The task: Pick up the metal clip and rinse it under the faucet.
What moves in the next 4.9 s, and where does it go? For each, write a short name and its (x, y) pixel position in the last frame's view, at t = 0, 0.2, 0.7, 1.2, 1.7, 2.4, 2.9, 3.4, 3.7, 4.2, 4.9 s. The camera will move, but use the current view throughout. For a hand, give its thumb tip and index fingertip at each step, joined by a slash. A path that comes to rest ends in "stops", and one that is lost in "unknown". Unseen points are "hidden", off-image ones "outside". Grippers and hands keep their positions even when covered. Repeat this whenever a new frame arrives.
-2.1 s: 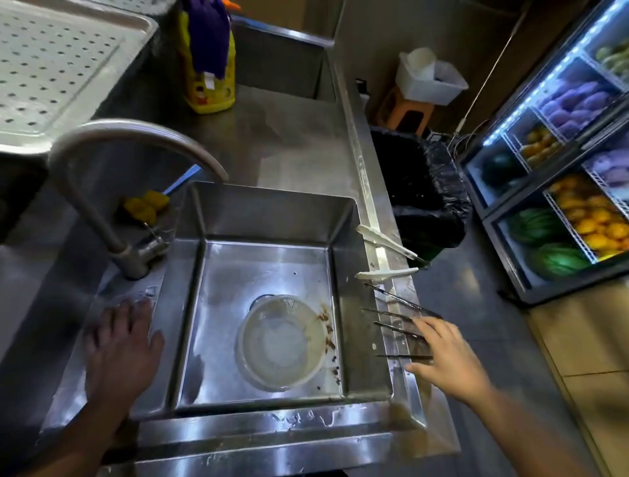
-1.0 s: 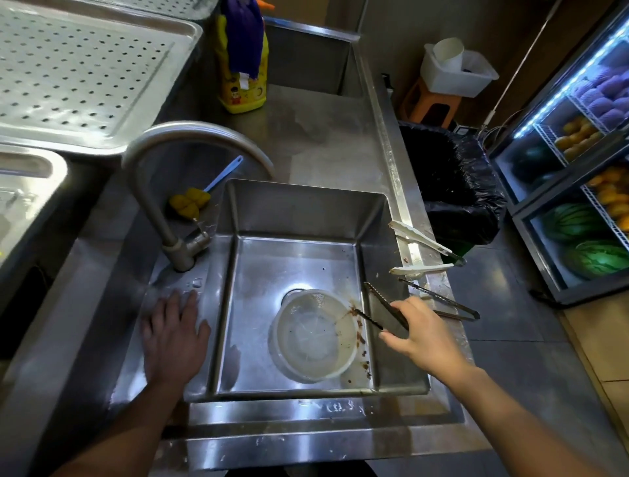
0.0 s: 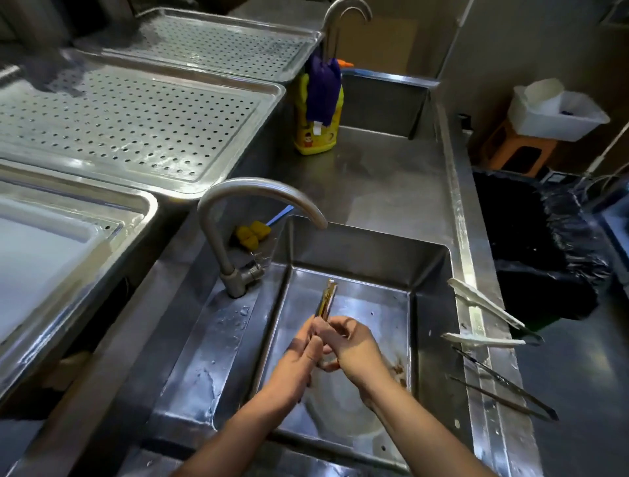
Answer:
metal tongs: (322, 313) (292, 324) (245, 320) (243, 319) (236, 327) (233, 326) (230, 325) (237, 320) (267, 321) (272, 311) (280, 308)
left hand: (321, 335)/(324, 328) (301, 332)/(299, 345) (247, 340)/(250, 332) (246, 343)/(246, 352) (241, 350)/(244, 355) (239, 348)/(241, 361) (237, 347)/(241, 355) (245, 338)/(252, 351) (269, 331)/(277, 347) (271, 329)/(261, 345) (278, 326)/(280, 336)
right hand: (316, 320)/(315, 332) (313, 292)/(306, 311) (236, 248)/(243, 251) (247, 248)/(257, 256) (250, 248)/(257, 255) (252, 249)/(261, 263) (253, 249)/(262, 264) (270, 270)/(269, 277) (300, 291)/(284, 299) (290, 281)/(286, 295) (296, 297)/(293, 301)

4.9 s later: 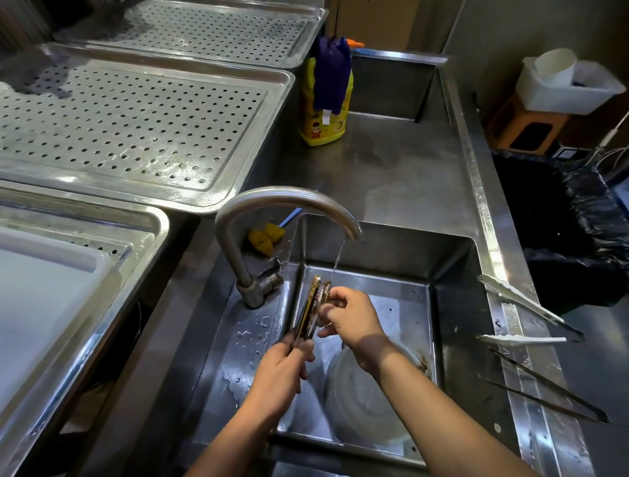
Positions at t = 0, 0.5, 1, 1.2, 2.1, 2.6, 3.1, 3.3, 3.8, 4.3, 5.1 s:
metal tongs: (308, 323) (312, 313) (311, 314) (312, 314) (314, 311) (311, 302) (310, 307) (311, 295) (312, 298) (320, 297) (311, 299)
left hand: (308, 343)/(313, 354) (313, 328)/(318, 346) (312, 332)/(316, 343) (312, 330)/(317, 341) (314, 329)/(320, 341) (313, 317)/(319, 321) (309, 311)/(321, 301) (315, 305)/(324, 302) (317, 310)/(317, 286) (322, 312)/(324, 289) (306, 280)/(323, 308)
right hand: (323, 308)/(321, 313) (331, 292)/(323, 300) (328, 295)/(321, 298) (328, 304)/(320, 292) (330, 284)/(322, 282) (327, 269)/(320, 264) (337, 255)/(315, 270) (335, 258)/(320, 255) (331, 252)/(318, 242) (337, 251)/(317, 257) (317, 269)/(314, 272)

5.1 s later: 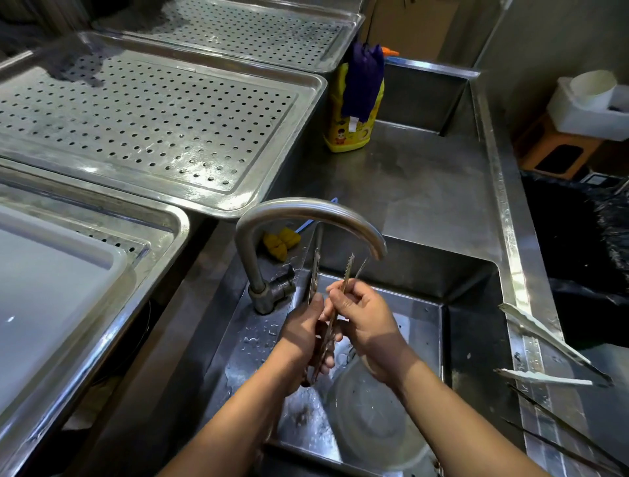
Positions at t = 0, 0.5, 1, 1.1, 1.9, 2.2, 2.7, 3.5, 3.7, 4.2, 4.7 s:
metal tongs: (325, 315) (338, 313) (335, 306) (335, 298) (334, 299) (327, 298) (332, 313) stops
left hand: (321, 294)/(337, 325) (327, 294)/(342, 311) (335, 297)/(348, 310) (332, 279)/(353, 306) (347, 309)/(343, 329) (336, 315)/(347, 309) (334, 333)/(334, 301) (323, 336)/(326, 300) (319, 337)/(322, 305) (317, 335)/(321, 314) (335, 304)/(335, 334)
right hand: (335, 284)/(331, 287) (349, 279)/(347, 283) (339, 288)/(334, 285) (332, 304)/(329, 307) (341, 283)/(338, 293) (336, 281)/(330, 288) (349, 278)/(344, 280) (352, 294)/(347, 280) (352, 297)/(347, 287) (354, 288)/(340, 286) (358, 267)/(352, 275)

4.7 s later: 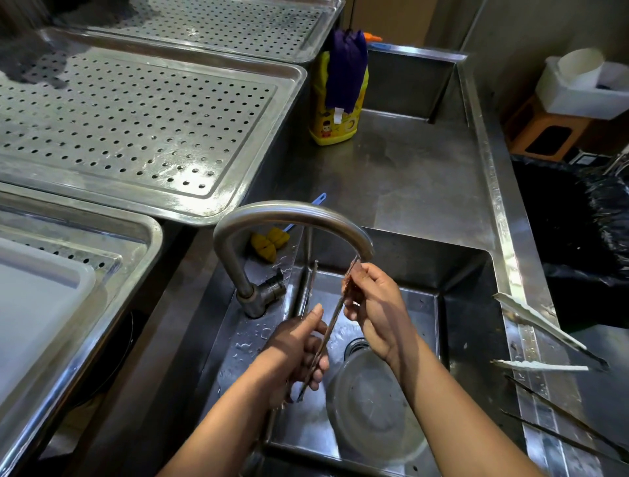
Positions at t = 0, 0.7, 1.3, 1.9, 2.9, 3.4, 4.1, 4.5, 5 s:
metal tongs: (320, 320) (331, 310) (329, 320) (331, 295) (366, 291) (349, 263) (341, 274) (337, 292) (324, 301)
left hand: (325, 307)/(327, 337) (337, 287)/(343, 309) (332, 309)/(342, 323) (327, 259)/(356, 290) (362, 293)/(375, 292) (336, 255)/(355, 290) (327, 272)/(343, 305) (326, 294)/(341, 323) (301, 288)/(333, 312)
right hand: (347, 267)/(341, 276) (335, 282)/(337, 284) (345, 287)/(338, 292) (351, 276)/(346, 271) (370, 252)/(362, 249) (328, 249)/(331, 251) (327, 259)/(323, 263) (324, 260)/(322, 264) (337, 276)/(333, 280)

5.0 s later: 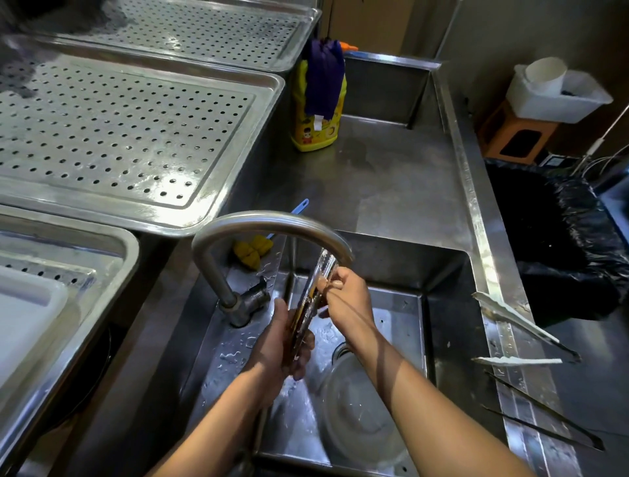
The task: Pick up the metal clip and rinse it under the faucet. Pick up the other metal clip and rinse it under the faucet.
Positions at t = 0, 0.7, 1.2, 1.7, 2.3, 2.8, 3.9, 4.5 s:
metal tongs: (308, 307) (304, 314) (294, 324) (304, 321) (331, 299) (324, 295) (358, 414) (364, 426)
left hand: (284, 296)/(317, 317) (297, 335)/(293, 357) (280, 346)/(283, 366) (286, 340)/(273, 376) (317, 316)/(334, 329) (280, 369)/(277, 345) (254, 368)/(257, 334) (256, 379)/(256, 337)
right hand: (321, 281)/(316, 286) (331, 279)/(320, 285) (319, 301)/(306, 294) (326, 290)/(317, 302) (307, 289)/(323, 292) (297, 242)/(302, 252) (360, 421)/(368, 413) (385, 413)/(388, 397)

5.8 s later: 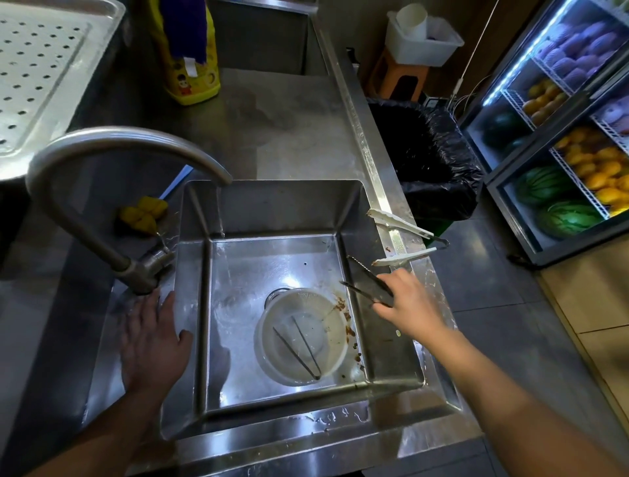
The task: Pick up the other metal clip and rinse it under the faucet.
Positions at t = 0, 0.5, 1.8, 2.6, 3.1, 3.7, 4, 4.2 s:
metal tongs: (371, 285) (310, 291) (199, 283) (214, 286) (211, 277) (215, 281) (215, 275) (219, 275)
left hand: (184, 337)/(168, 299) (204, 326)/(188, 292) (197, 296)/(194, 312) (222, 297)/(200, 303) (224, 301)/(205, 300) (211, 304)/(199, 312) (211, 300)/(200, 301) (209, 303)/(195, 285)
right hand: (374, 304)/(377, 278) (289, 304)/(303, 292) (206, 250)/(194, 250) (221, 233)/(214, 224) (212, 248)/(209, 227) (219, 246)/(205, 241) (216, 235)/(202, 235) (218, 227)/(205, 233)

